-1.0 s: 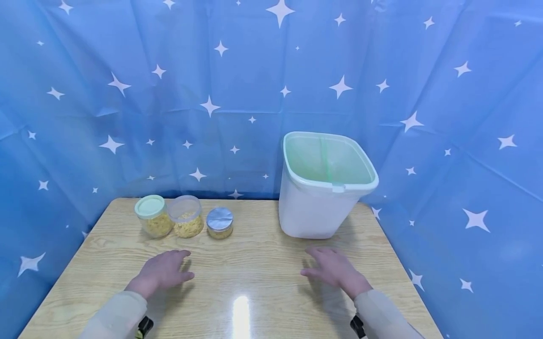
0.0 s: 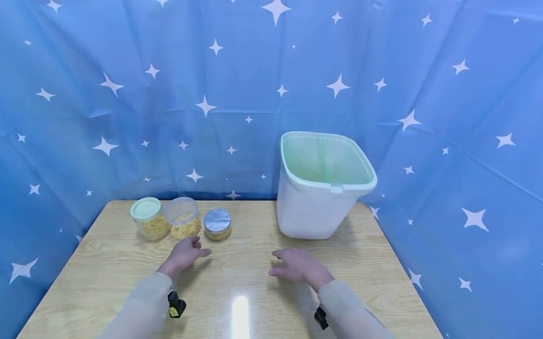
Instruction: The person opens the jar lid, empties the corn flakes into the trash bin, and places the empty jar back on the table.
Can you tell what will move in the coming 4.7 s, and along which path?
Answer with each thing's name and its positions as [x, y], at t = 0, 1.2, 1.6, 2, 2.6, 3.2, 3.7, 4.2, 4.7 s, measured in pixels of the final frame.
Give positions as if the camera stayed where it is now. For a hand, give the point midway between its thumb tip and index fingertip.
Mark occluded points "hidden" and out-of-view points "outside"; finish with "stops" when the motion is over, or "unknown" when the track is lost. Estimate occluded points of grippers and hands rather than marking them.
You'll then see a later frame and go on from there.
small clear jar of corn flakes: [218, 232] [223, 230] [223, 229] [223, 228] [227, 232] [227, 238] [234, 248] [240, 253] [242, 257]
silver metal jar lid: [216, 220] [222, 219] [222, 219] [222, 217] [231, 222] [238, 230] [247, 241] [254, 248] [256, 251]
left hand: [210, 244] [226, 235] [227, 229] [229, 227] [234, 232] [237, 237] [246, 249] [251, 254] [255, 258]

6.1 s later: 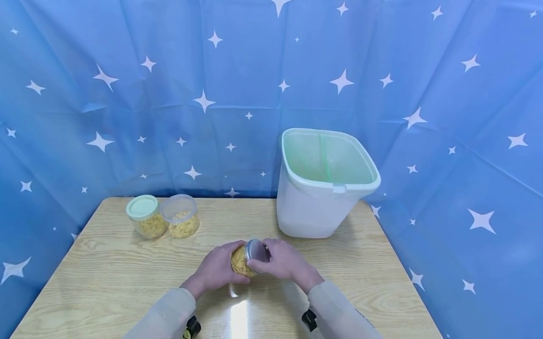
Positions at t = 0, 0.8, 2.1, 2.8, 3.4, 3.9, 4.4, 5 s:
right hand: [260, 258] [259, 260] [258, 258] [261, 252] [261, 255] [260, 256] [259, 259] [263, 243]

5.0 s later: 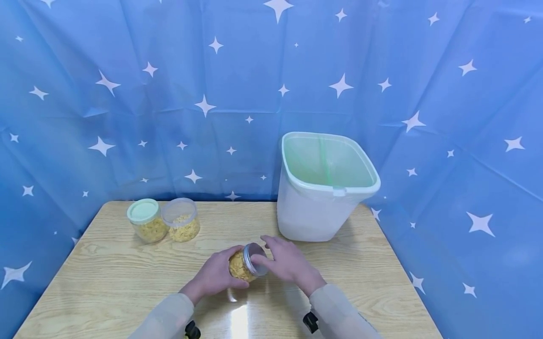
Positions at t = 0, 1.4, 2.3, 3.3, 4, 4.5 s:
right hand: [263, 246] [255, 258] [258, 253] [261, 243] [256, 254] [256, 256]

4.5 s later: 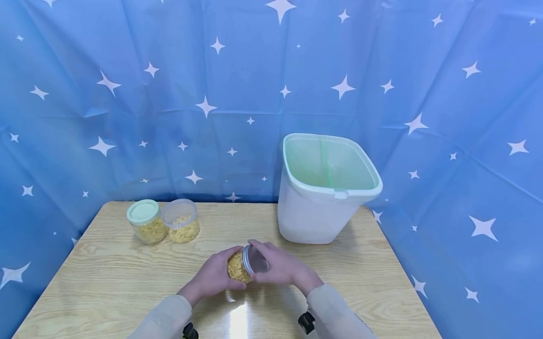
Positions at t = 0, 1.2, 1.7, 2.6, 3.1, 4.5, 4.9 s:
right hand: [256, 258] [259, 255] [258, 259] [262, 248] [255, 258] [253, 259] [253, 263]

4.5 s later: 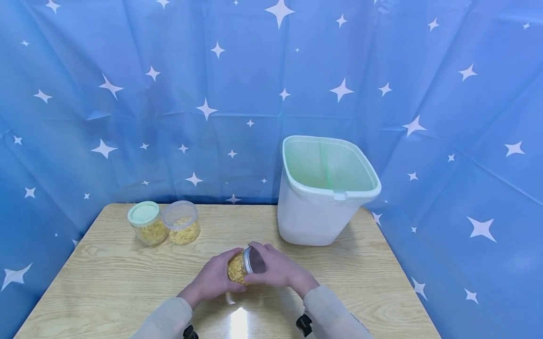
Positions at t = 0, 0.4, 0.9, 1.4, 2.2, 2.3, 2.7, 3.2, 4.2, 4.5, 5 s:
silver metal jar lid: [255, 261] [256, 262] [258, 262] [263, 259] [295, 263] [300, 264] [318, 264] [336, 264] [346, 272] stops
right hand: [253, 260] [252, 264] [255, 262] [261, 259] [298, 263] [303, 263] [323, 262] [341, 261] [355, 274] [355, 274] [360, 253]

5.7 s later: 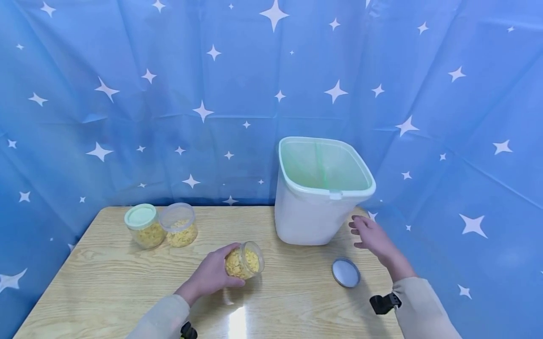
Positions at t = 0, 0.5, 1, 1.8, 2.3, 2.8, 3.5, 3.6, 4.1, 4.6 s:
small clear jar of corn flakes: [244, 261] [247, 257] [254, 242] [257, 199] [262, 168] [272, 154] [275, 149] [275, 148] [284, 151] [286, 154]
left hand: [250, 263] [253, 258] [260, 243] [264, 201] [269, 170] [277, 156] [279, 149] [279, 149] [286, 149] [286, 151]
right hand: [361, 217] [377, 199] [371, 191] [366, 192] [366, 192] stops

